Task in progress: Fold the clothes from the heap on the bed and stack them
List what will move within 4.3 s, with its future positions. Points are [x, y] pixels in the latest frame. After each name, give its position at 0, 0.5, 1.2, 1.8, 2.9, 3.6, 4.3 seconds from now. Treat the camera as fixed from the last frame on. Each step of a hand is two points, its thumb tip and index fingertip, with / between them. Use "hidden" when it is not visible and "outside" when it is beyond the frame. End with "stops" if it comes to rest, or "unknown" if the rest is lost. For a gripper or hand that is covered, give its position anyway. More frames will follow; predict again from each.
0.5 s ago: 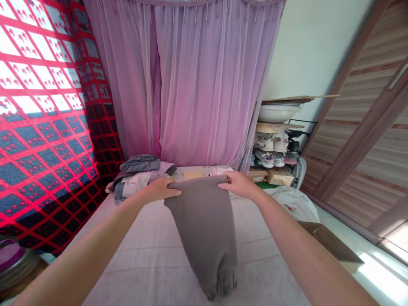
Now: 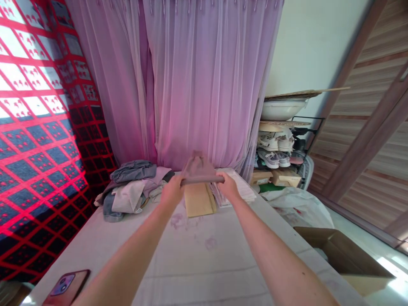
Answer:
mauve-brown pants: [200, 170] [198, 195] [200, 197] [200, 197] [200, 198] [199, 198] [200, 191]
left hand: [182, 187]/[185, 181] [185, 219]/[189, 211] [181, 236]/[183, 224] [178, 260]/[181, 252] [194, 185]/[188, 185] [191, 183]/[185, 179] [206, 209]/[203, 200]
right hand: [219, 183]/[214, 177] [216, 209]/[211, 205] [222, 233]/[217, 227] [224, 245]/[219, 241] [225, 214]/[224, 210] stops

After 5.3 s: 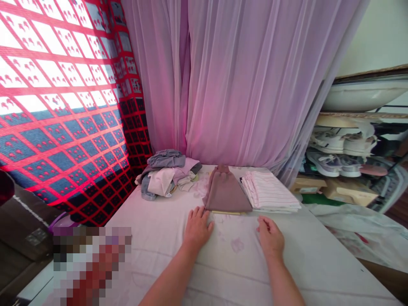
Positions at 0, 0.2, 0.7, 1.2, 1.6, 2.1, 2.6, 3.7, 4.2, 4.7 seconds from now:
lilac ribbed pants: [184, 169] [184, 169] [184, 169] [184, 169] [191, 166] [192, 176] [194, 170] [184, 176] [186, 179] [207, 223]
left hand: [212, 223]/[210, 212] [212, 223]/[209, 211] [199, 206]/[195, 197] unknown
right hand: [260, 221]/[258, 219] [257, 230]/[254, 228] [266, 229]/[263, 226] [265, 228]/[261, 225] [264, 227]/[259, 225] stops

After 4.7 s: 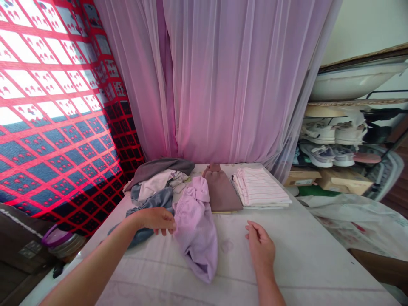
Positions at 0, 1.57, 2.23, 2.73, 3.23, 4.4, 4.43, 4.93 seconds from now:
lilac ribbed pants: [194, 225] [237, 242] [233, 240] [234, 235] outside [239, 272] stops
blue-gray pants: [152, 206] [151, 212] [161, 161] [162, 167] stops
left hand: [177, 229]/[175, 234] [155, 226]/[150, 205] [169, 181]/[164, 167] [204, 260]/[204, 243] outside/[178, 301] [171, 203]/[165, 197] [171, 205]/[165, 199] [166, 277]/[169, 250]
right hand: [250, 225]/[247, 223] [273, 229]/[262, 227] [270, 226]/[258, 223] [268, 246]/[261, 239] unknown

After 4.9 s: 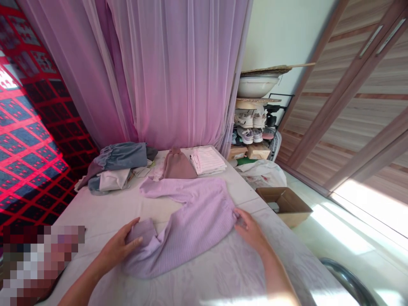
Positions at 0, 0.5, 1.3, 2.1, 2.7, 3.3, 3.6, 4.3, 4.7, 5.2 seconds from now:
lilac ribbed pants: [194, 217] [190, 216] [196, 228] [191, 213] [188, 214] [182, 214] [182, 212] [180, 196] [178, 189] [183, 204]
right hand: [237, 222]/[232, 209] [247, 226]/[238, 224] [227, 195]/[230, 194] [214, 176]/[215, 174] [234, 218]/[225, 209] [237, 206]/[230, 204] [237, 212]/[232, 213] [214, 189]/[218, 191] [218, 179]/[220, 180] [242, 205]/[234, 201]

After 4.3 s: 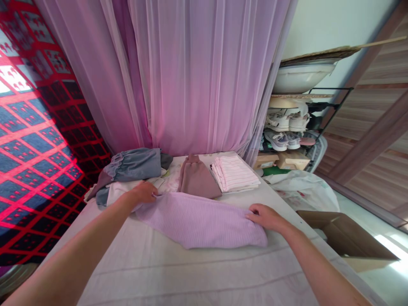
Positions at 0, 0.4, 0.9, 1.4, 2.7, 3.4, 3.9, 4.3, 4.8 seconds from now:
lilac ribbed pants: [201, 221] [199, 214] [206, 238] [205, 240] [197, 242] [193, 243] [192, 241] [195, 239] [193, 237]
left hand: [153, 197]/[156, 197] [129, 196]/[131, 195] [120, 262]/[129, 255] [117, 248]/[120, 244] [120, 238]/[117, 237] stops
right hand: [246, 215]/[251, 218] [256, 205]/[258, 206] [294, 249]/[280, 239] [293, 255]/[280, 242] [273, 238]/[267, 232] [212, 224]/[208, 224] [214, 226]/[212, 223] unknown

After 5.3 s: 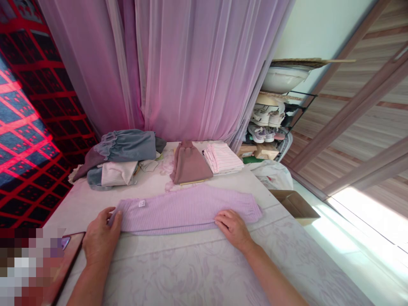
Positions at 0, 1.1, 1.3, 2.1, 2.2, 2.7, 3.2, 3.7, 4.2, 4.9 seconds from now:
left hand: [118, 211]/[114, 209] [121, 212]/[117, 211] [118, 213]/[115, 209] [125, 208]/[123, 211] [121, 209]/[117, 213] [117, 217]/[113, 215] [117, 220]/[116, 211] [153, 223]/[146, 208] stops
right hand: [217, 221]/[214, 223] [256, 209]/[258, 207] [256, 208]/[256, 201] [231, 214]/[231, 206] [231, 214]/[231, 206] [231, 215]/[231, 206] [231, 215]/[231, 207] [207, 209]/[204, 198] [227, 198]/[223, 191] [258, 197]/[257, 201]

